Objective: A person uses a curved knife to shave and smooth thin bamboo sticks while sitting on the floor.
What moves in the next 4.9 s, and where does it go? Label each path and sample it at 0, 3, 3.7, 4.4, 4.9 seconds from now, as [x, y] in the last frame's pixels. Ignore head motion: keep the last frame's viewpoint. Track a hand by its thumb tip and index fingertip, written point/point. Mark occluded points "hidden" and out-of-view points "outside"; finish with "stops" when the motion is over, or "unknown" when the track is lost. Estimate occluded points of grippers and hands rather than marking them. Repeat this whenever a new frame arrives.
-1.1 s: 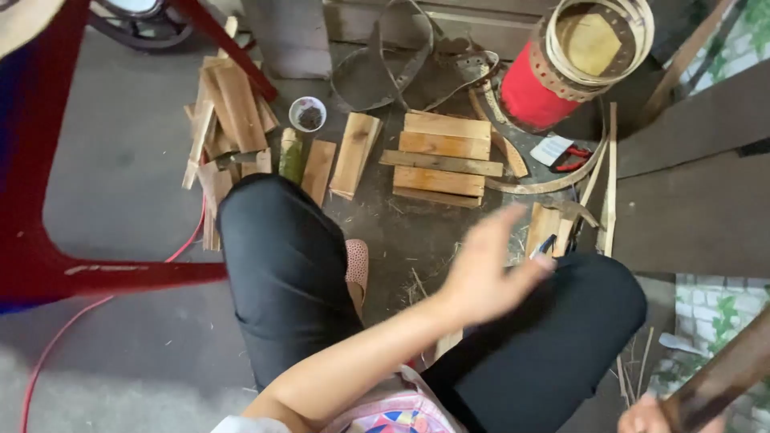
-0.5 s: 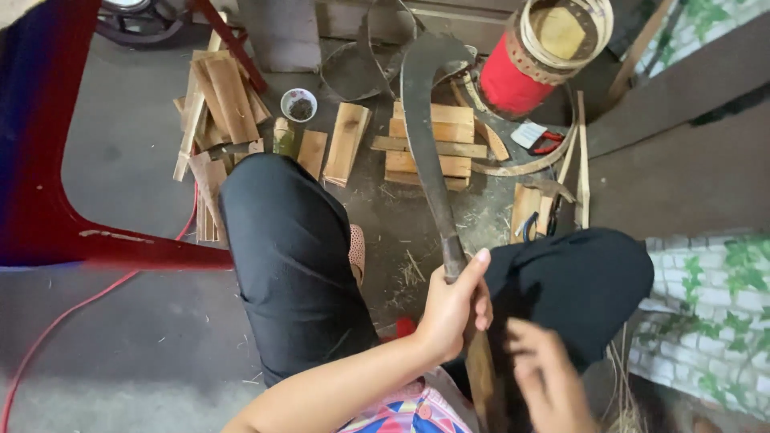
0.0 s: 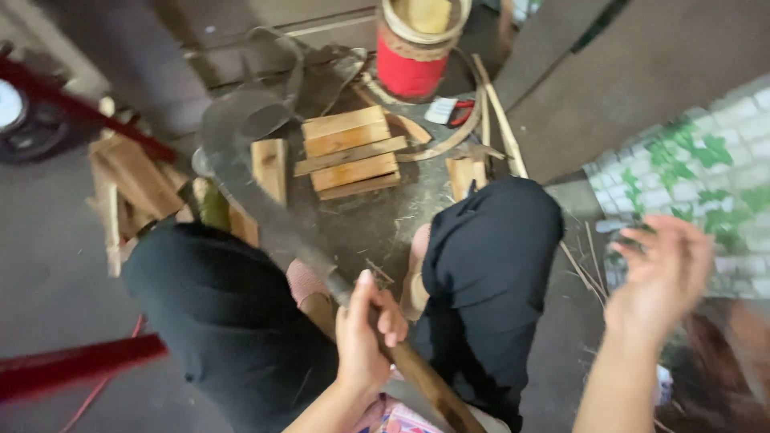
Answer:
curved knife with wooden handle: [319, 262] [436, 289] [396, 267] stops
short light wooden plank: [268, 171] [268, 171] [268, 171] [224, 95] [239, 186]
left hand: [361, 279]/[376, 307] [426, 366]/[427, 360] [278, 218]/[247, 212] [223, 143]/[260, 111] [261, 185]/[263, 200]
right hand: [656, 235]/[660, 226] [414, 243]/[394, 254] [394, 286]/[386, 287] [387, 272]/[383, 278] [391, 273]/[381, 278]

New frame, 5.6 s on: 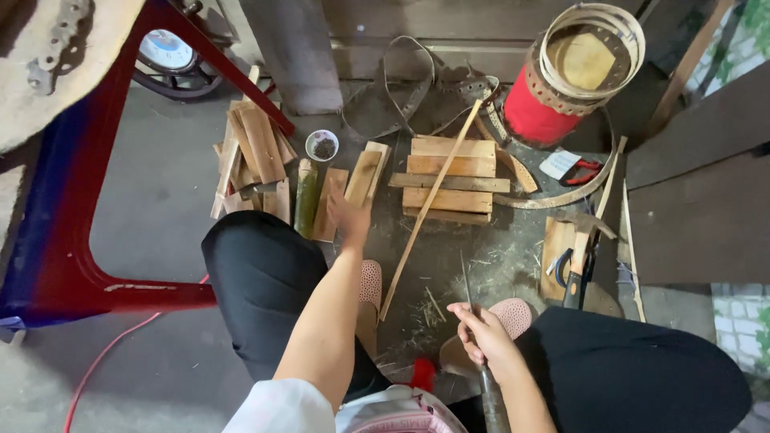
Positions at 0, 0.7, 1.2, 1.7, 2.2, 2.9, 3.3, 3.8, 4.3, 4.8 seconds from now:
curved knife with wooden handle: [472, 313] [470, 311] [486, 335] [511, 370] [417, 358] [410, 341] [419, 338] [425, 339] stops
long thin bamboo strip: [426, 207] [434, 195] [442, 199] [410, 213] [441, 248] [451, 245] [472, 245] [476, 250] [486, 237] [483, 250]
left hand: [369, 202]/[337, 181] [418, 264]/[399, 246] [438, 235]/[441, 235] [381, 267]/[412, 267] [384, 320]/[396, 337] [386, 333]/[398, 353] [397, 335]/[408, 348] [405, 326]/[416, 339] [404, 324]/[413, 338] [400, 335]/[409, 341]
right hand: [461, 311]/[450, 311] [461, 311]/[448, 309] [476, 308]/[459, 299] [517, 344]/[478, 316] [420, 390]/[429, 328] [406, 356]/[416, 310] [414, 354]/[421, 310] [421, 359]/[433, 318] [425, 359]/[418, 341] [429, 356]/[423, 338]

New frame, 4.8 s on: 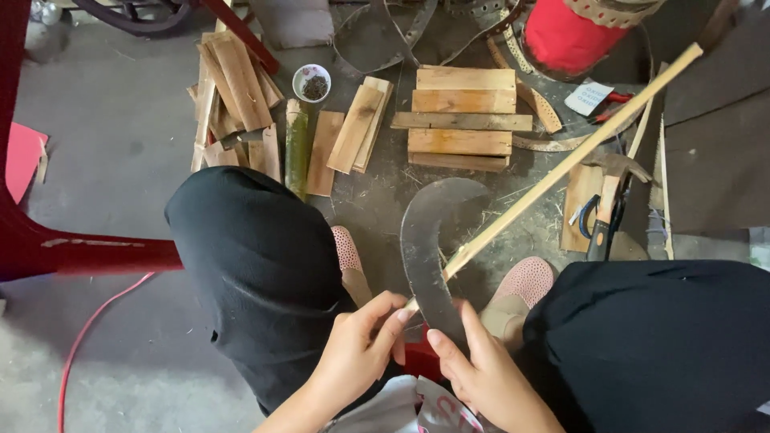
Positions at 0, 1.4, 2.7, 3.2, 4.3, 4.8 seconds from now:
curved knife with wooden handle: [440, 313] [439, 306] [424, 312] [424, 311] [441, 310] [431, 318]
long thin bamboo strip: [511, 214] [489, 231] [428, 266] [460, 249] [452, 257] [452, 265]
left hand: [405, 313]/[415, 318] [381, 313]/[380, 269] [384, 298]/[383, 291] [392, 307]/[388, 286] [388, 308]/[386, 293] [395, 306]/[407, 278]
right hand: [438, 334]/[432, 311] [436, 328]/[435, 273] [415, 335]/[423, 282] [428, 325]/[425, 275] [435, 330]/[440, 274] [425, 338]/[432, 285]

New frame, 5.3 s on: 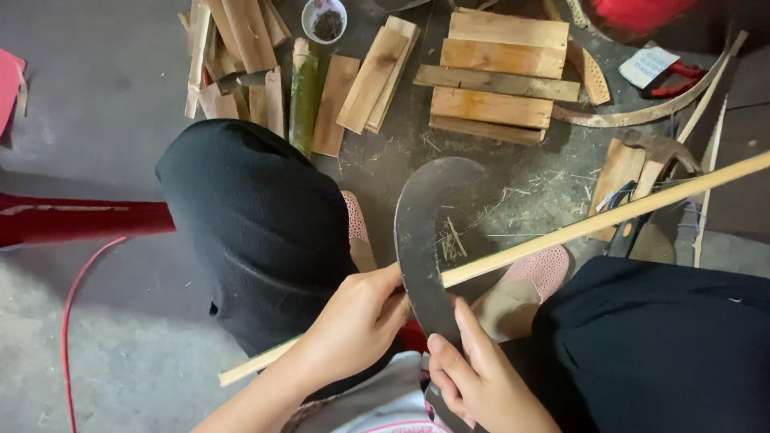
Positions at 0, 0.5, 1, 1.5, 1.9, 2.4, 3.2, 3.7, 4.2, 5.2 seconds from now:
curved knife with wooden handle: [434, 313] [423, 330] [407, 356] [382, 371] [526, 322] [437, 338] [392, 366] [384, 384] [652, 316] [428, 337]
long thin bamboo strip: [499, 260] [485, 279] [485, 312] [463, 334] [407, 301] [458, 243] [480, 324] [451, 353] [441, 281] [475, 284]
left hand: [410, 302]/[421, 292] [405, 318]/[407, 331] [387, 346]/[403, 353] [361, 370]/[370, 379] [312, 352]/[329, 368] [385, 305]/[403, 313] [373, 366]/[381, 369] [357, 382]/[366, 384] [356, 327]/[368, 348] [399, 330]/[409, 332]
right hand: [436, 339]/[424, 300] [426, 357]/[404, 327] [416, 385]/[394, 355] [402, 409]/[395, 370] [519, 353]/[503, 350] [447, 380]/[427, 343] [414, 404]/[400, 360] [411, 424]/[407, 374] [631, 363]/[621, 361] [435, 376]/[421, 340]

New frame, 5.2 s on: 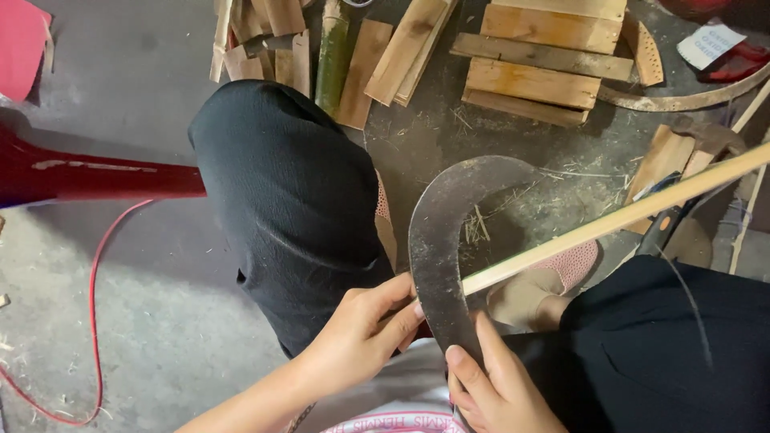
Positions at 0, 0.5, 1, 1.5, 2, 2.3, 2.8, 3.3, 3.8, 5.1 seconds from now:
curved knife with wooden handle: [448, 319] [497, 317] [595, 304] [752, 342] [543, 305] [567, 302] [662, 329] [464, 318] [743, 318] [608, 319]
long thin bamboo strip: [505, 268] [496, 253] [493, 268] [447, 241] [441, 274] [438, 272] [425, 266] [456, 259] [366, 283] [409, 268]
left hand: [422, 310]/[432, 312] [404, 306]/[410, 322] [394, 307]/[400, 323] [379, 285]/[387, 298] [380, 305]/[387, 320] [368, 305]/[375, 320] [357, 298]/[372, 307] [355, 310]/[377, 290] [291, 315]/[307, 298] [339, 294]/[351, 297]
right hand: [453, 358]/[440, 321] [507, 350]/[518, 259] [583, 354]/[642, 260] [724, 376]/[693, 366] [527, 341]/[605, 246] [550, 331]/[607, 240] [609, 385]/[744, 296] [460, 362]/[510, 260] [707, 330]/outside [577, 348]/[720, 261]

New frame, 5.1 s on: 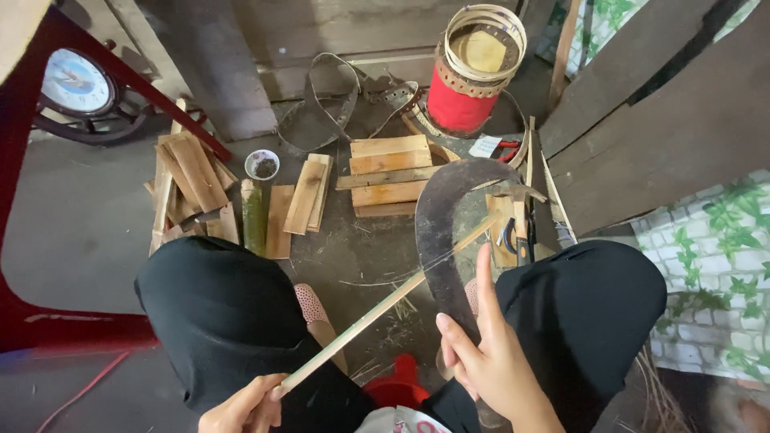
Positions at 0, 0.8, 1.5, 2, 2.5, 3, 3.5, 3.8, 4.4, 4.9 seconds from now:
curved knife with wooden handle: [451, 301] [512, 286] [371, 350] [376, 309] [420, 282] [360, 323] [355, 354] [341, 377] [405, 308] [416, 317]
long thin bamboo strip: [337, 344] [338, 353] [384, 262] [394, 265] [364, 256] [379, 253] [400, 281] [404, 311] [401, 254] [432, 265]
left hand: [280, 386]/[291, 388] [262, 403]/[270, 405] [333, 304]/[346, 307] [352, 301]/[355, 311] [339, 291]/[345, 293] [334, 306]/[345, 306] [335, 340]/[342, 345] [322, 370]/[334, 373] [354, 302]/[363, 308] [369, 309]/[372, 323]
right hand: [442, 326]/[484, 247] [501, 309]/[535, 234] [376, 386]/[392, 296] [376, 324]/[375, 281] [451, 286]/[375, 285] [366, 340]/[361, 302] [371, 377]/[362, 347] [375, 397]/[361, 349] [409, 324]/[405, 277] [417, 327]/[413, 291]

